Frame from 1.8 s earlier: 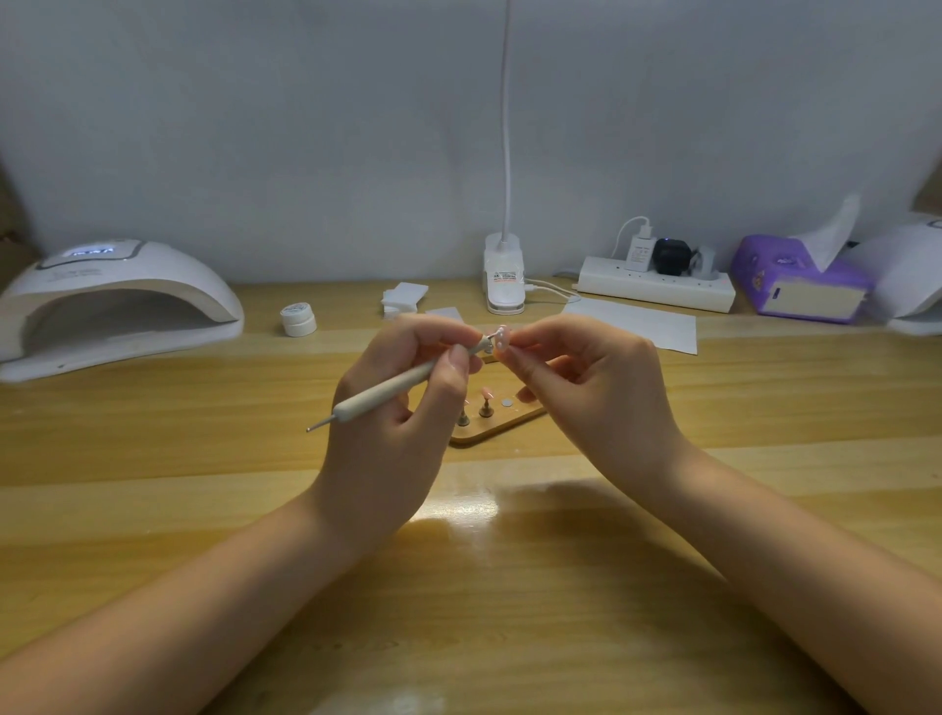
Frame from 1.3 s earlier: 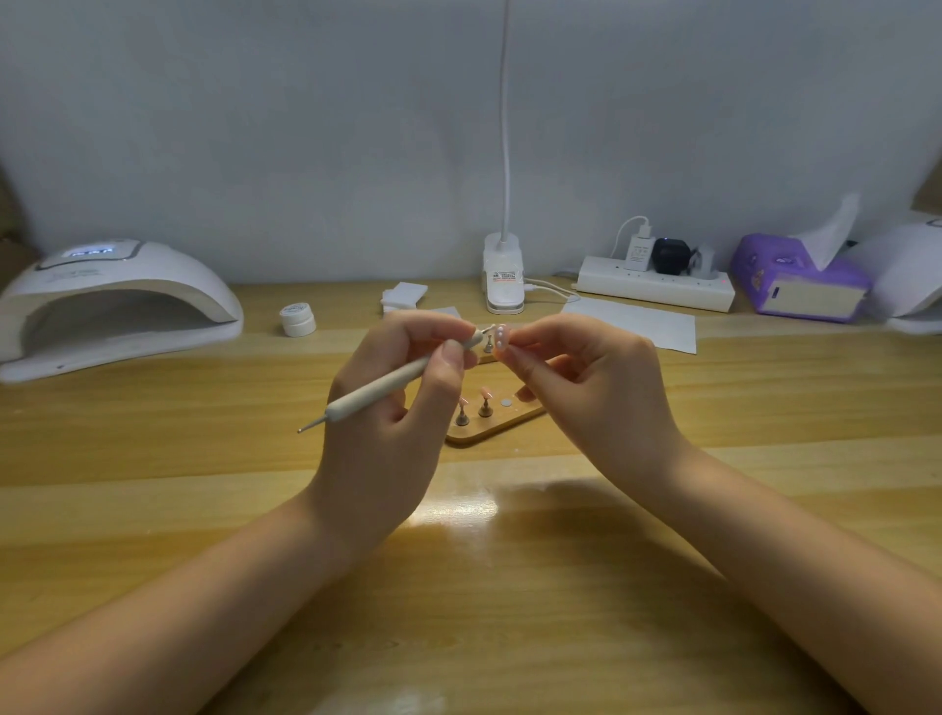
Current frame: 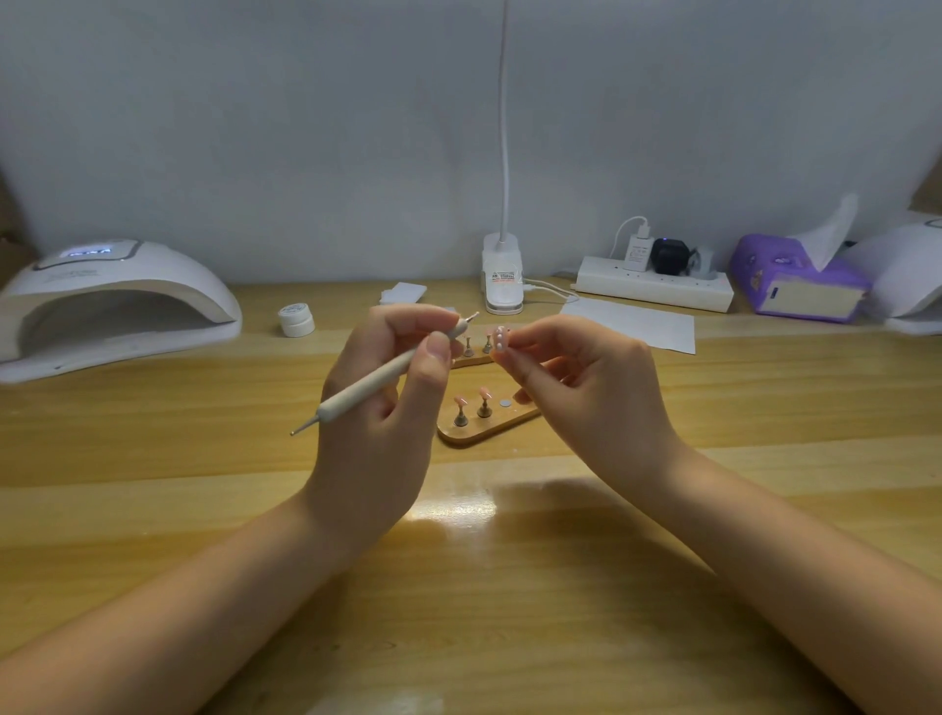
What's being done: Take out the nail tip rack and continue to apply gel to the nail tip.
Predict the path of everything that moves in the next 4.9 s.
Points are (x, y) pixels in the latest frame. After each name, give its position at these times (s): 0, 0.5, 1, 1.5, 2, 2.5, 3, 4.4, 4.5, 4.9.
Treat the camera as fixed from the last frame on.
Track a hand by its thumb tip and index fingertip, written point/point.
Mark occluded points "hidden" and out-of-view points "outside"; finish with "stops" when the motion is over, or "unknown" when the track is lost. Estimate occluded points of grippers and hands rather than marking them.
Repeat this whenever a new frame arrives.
white dotting pen: (386, 374) (395, 390) (398, 394) (415, 403) (437, 412) (428, 403) (378, 329) (374, 311) (374, 313) (376, 324)
open white gel jar: hidden hidden (601, 360) (601, 360) (601, 360) (596, 365) (556, 335) (488, 366) stops
oval wooden nail tip rack: (496, 417) (496, 417) (496, 417) (499, 417) (511, 407) (471, 414) stops
pink nail tip on metal stand: (500, 341) (506, 356) (505, 390) stops
left hand: (440, 333)/(456, 315) (438, 356)/(445, 337) (439, 361)/(451, 345) (460, 374)/(470, 360) (484, 384)/(489, 370) (470, 379)/(476, 364) (433, 318)/(461, 327) (410, 292)/(433, 317) (399, 290)/(430, 322) (396, 288)/(436, 328)
right hand: (501, 355)/(498, 335) (502, 369)/(503, 364) (504, 393)/(506, 395) (509, 397)/(521, 415) (590, 366)/(633, 302) (584, 372)/(621, 327) (537, 356)/(581, 283) (473, 401)/(505, 306) stops

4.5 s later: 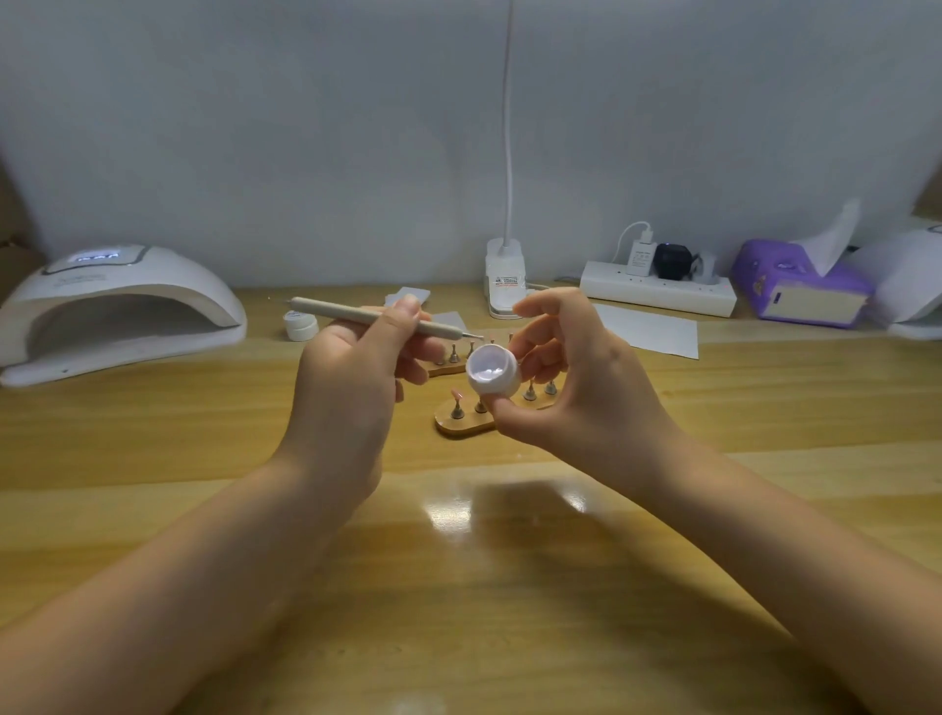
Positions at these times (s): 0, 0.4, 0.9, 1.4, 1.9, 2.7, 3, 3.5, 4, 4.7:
white dotting pen: (380, 318) (382, 329) (378, 321) (362, 350) (371, 365) (405, 377) (405, 377) (399, 377) (399, 363) (407, 351)
open white gel jar: (493, 370) (487, 373) (494, 368) (605, 336) (599, 372) (599, 367) (599, 367) (599, 367) (599, 367) hidden
oval wooden nail tip rack: (477, 419) (477, 419) (477, 419) (477, 419) (477, 419) (497, 423) (496, 426) (488, 429) (499, 418) (499, 418)
pink nail tip on metal stand: (481, 405) (481, 405) (481, 405) (481, 405) (481, 405) (507, 403) (510, 401) (507, 416) (515, 386) (512, 350)
left hand: (405, 296)/(435, 327) (402, 293)/(442, 334) (401, 309)/(425, 301) (391, 342)/(414, 327) (397, 355)/(418, 344) (439, 371)/(459, 362) (441, 371)/(460, 363) (432, 371)/(451, 362) (433, 354)/(454, 345) (458, 333)/(484, 325)
right hand: (475, 404)/(510, 309) (472, 406)/(510, 314) (477, 394)/(519, 318) (588, 340)/(630, 308) (584, 385)/(622, 334) (506, 403)/(501, 403) (504, 403)/(501, 404) (496, 408)/(504, 416) (506, 389)/(505, 388) (506, 363)/(499, 347)

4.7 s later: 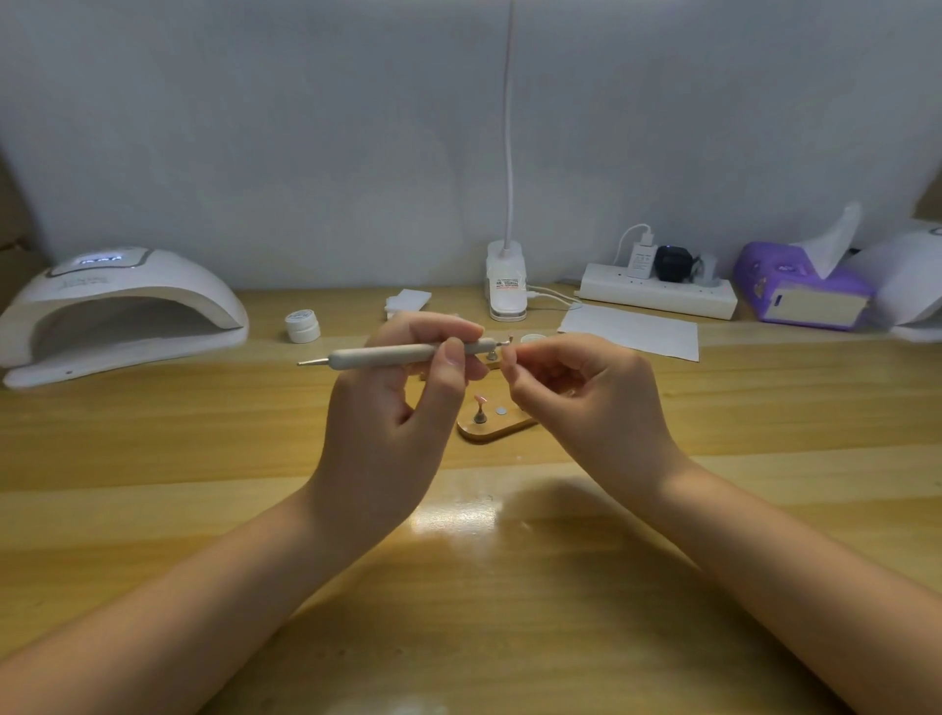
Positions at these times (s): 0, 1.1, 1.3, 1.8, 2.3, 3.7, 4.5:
white dotting pen: (406, 354) (411, 357) (412, 358) (415, 360) (401, 359) (419, 375) (417, 374)
left hand: (458, 336)/(483, 327) (457, 343)/(483, 334) (463, 339)/(484, 333) (463, 342)/(483, 336) (446, 337)/(470, 319) (465, 356)/(489, 345) (461, 358)/(487, 348)

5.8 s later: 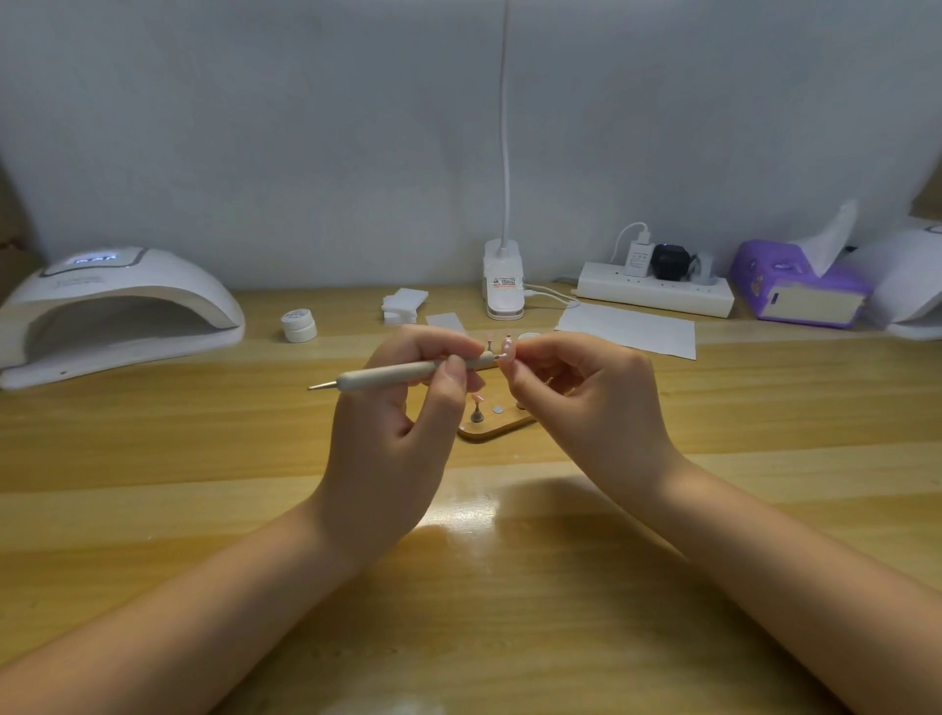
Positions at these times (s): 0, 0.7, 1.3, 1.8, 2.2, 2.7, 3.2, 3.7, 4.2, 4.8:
white dotting pen: (409, 373) (425, 406) (423, 405) (418, 402) (411, 392) (393, 385) (409, 399) (415, 404) (399, 393) (397, 392)
pink nail tip on metal stand: (508, 352) (510, 345) (511, 343) (510, 343) (515, 336) (528, 337) (511, 384) (504, 396) stops
left hand: (460, 353)/(485, 344) (466, 372)/(487, 355) (467, 370)/(480, 347) (462, 366)/(479, 349) (448, 353)/(469, 341) (423, 345)/(440, 339) (444, 361)/(456, 358) (448, 369)/(463, 361) (429, 363)/(441, 352) (434, 363)/(447, 353)
right hand: (505, 362)/(497, 343) (507, 360)/(499, 343) (509, 357)/(504, 339) (509, 359)/(504, 338) (512, 350)/(509, 328) (519, 350)/(515, 334) (509, 388)/(505, 382) (495, 397)/(490, 389) (540, 364)/(551, 358) (582, 375)/(615, 317)

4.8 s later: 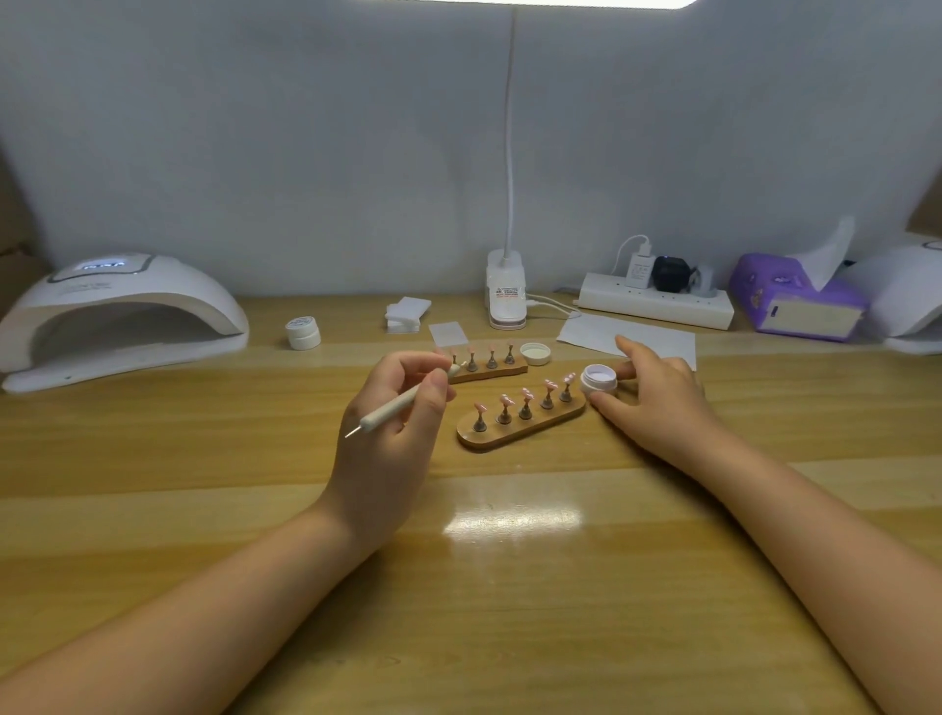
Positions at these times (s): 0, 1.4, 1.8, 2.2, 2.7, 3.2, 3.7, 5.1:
white dotting pen: (402, 401) (408, 342) (379, 323) (380, 325) (370, 325) (382, 375) (380, 375) (390, 378)
open white gel jar: (598, 382) (483, 384) (482, 384) (485, 379) (518, 351) (614, 371) (612, 380) (612, 380)
oval wooden nail tip rack: (521, 419) (521, 419) (521, 419) (521, 419) (521, 419) (521, 419) (521, 419) (476, 443)
left hand: (439, 373)/(452, 363) (458, 337)/(459, 353) (434, 314)/(443, 332) (411, 310)/(426, 329) (404, 308)/(425, 320) (429, 365)/(436, 360) (419, 364)/(428, 362) (431, 364)/(436, 368)
right hand: (584, 385)/(616, 328) (468, 417)/(499, 295) (467, 413)/(499, 295) (465, 408)/(507, 294) (501, 377)/(549, 287) (597, 373)/(641, 332) (554, 357)/(573, 346) (481, 422)/(475, 423)

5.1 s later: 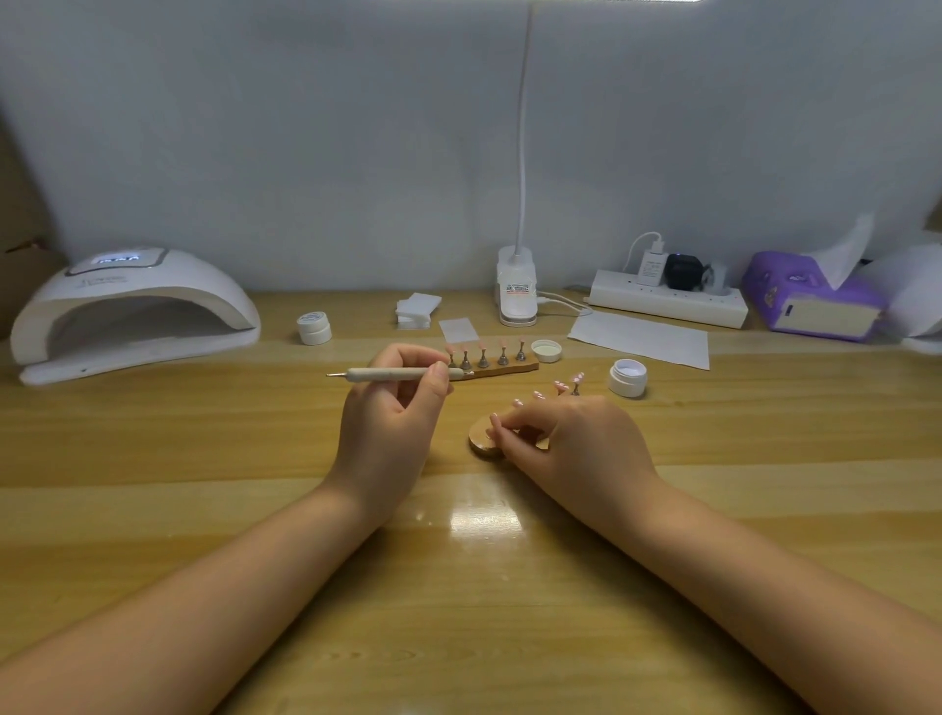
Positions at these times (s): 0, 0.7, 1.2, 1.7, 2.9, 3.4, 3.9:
white dotting pen: (403, 373) (426, 396) (405, 366) (412, 366) (413, 367) (411, 365) (396, 360)
oval wooden nail tip rack: (489, 439) (499, 419) (510, 415) stops
pink nail tip on metal stand: (496, 425) (512, 393) (526, 357) stops
left hand: (444, 360)/(449, 364) (478, 379)/(486, 371) (468, 340)/(475, 333) (477, 339)/(488, 335) (474, 343)/(490, 339) (472, 344)/(489, 339) (466, 330)/(478, 320)
right hand: (494, 418)/(487, 419) (508, 401)/(501, 388) (523, 366)/(515, 351) (520, 360)/(512, 341) stops

